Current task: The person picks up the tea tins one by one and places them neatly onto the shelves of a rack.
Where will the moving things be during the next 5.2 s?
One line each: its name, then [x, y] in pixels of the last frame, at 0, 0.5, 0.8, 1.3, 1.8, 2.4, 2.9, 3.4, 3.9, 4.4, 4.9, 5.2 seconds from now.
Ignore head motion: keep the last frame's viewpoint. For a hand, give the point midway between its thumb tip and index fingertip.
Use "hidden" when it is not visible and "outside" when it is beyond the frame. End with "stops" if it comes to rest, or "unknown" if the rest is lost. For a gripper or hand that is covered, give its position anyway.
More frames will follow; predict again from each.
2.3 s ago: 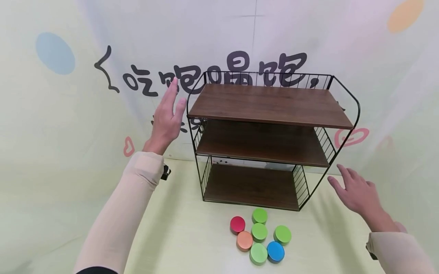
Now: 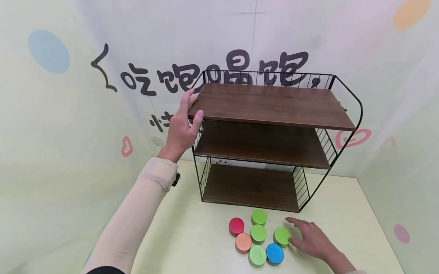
lime green round tea tin: [282, 237] [282, 236] [282, 236] [282, 236] [282, 236] [283, 225] [284, 216] [287, 205] [291, 198] [295, 190] [307, 173] [313, 164]
right hand: [281, 228] [277, 235] [275, 235] [274, 235] [275, 235] [276, 225] [276, 215] [280, 205] [284, 197] [289, 190] [300, 173] [309, 164]

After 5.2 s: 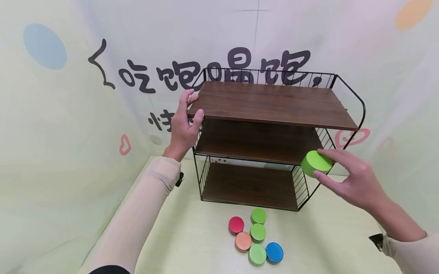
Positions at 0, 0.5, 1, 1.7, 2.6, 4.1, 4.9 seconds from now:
lime green round tea tin: [316, 164] [328, 153] [338, 136] [348, 118] [349, 114] stops
right hand: [312, 163] [325, 152] [335, 137] [343, 118] [341, 113] stops

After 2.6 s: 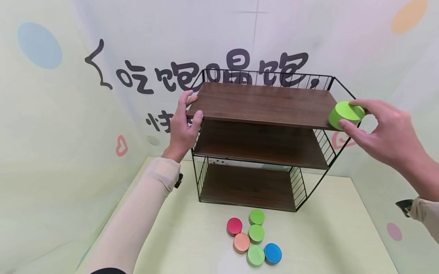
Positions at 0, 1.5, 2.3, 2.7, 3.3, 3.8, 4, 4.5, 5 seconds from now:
right hand: [339, 115] [339, 115] [339, 115] [345, 115] [344, 140] [318, 165] [309, 176] [294, 199] [280, 218]

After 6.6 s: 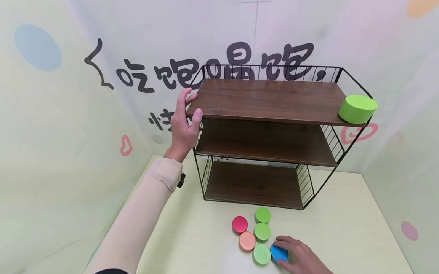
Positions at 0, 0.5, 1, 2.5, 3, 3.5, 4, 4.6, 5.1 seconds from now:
blue round tea tin: [279, 253] [279, 251] [279, 252] [284, 232] [288, 221] [291, 209] [296, 192] [300, 174] [311, 154]
right hand: [267, 252] [267, 253] [268, 253] [275, 231] [280, 220] [283, 208] [287, 192] [293, 174] [303, 155]

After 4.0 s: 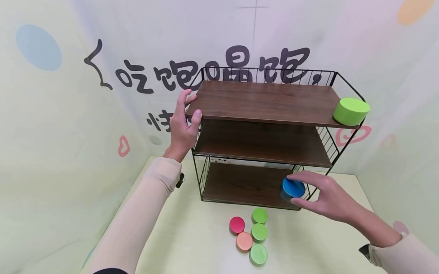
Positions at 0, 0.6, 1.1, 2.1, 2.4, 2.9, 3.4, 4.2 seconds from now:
blue round tea tin: [293, 190] [298, 173] [308, 153] [324, 111] stops
right hand: [284, 192] [290, 174] [300, 155] [313, 111] [316, 106] stops

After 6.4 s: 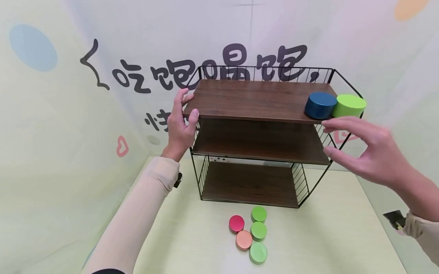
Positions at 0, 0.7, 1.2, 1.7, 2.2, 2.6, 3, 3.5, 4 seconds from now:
right hand: [318, 139] [290, 175] [280, 190] [268, 207] [259, 225] [257, 234] [254, 243] [251, 251] [251, 254]

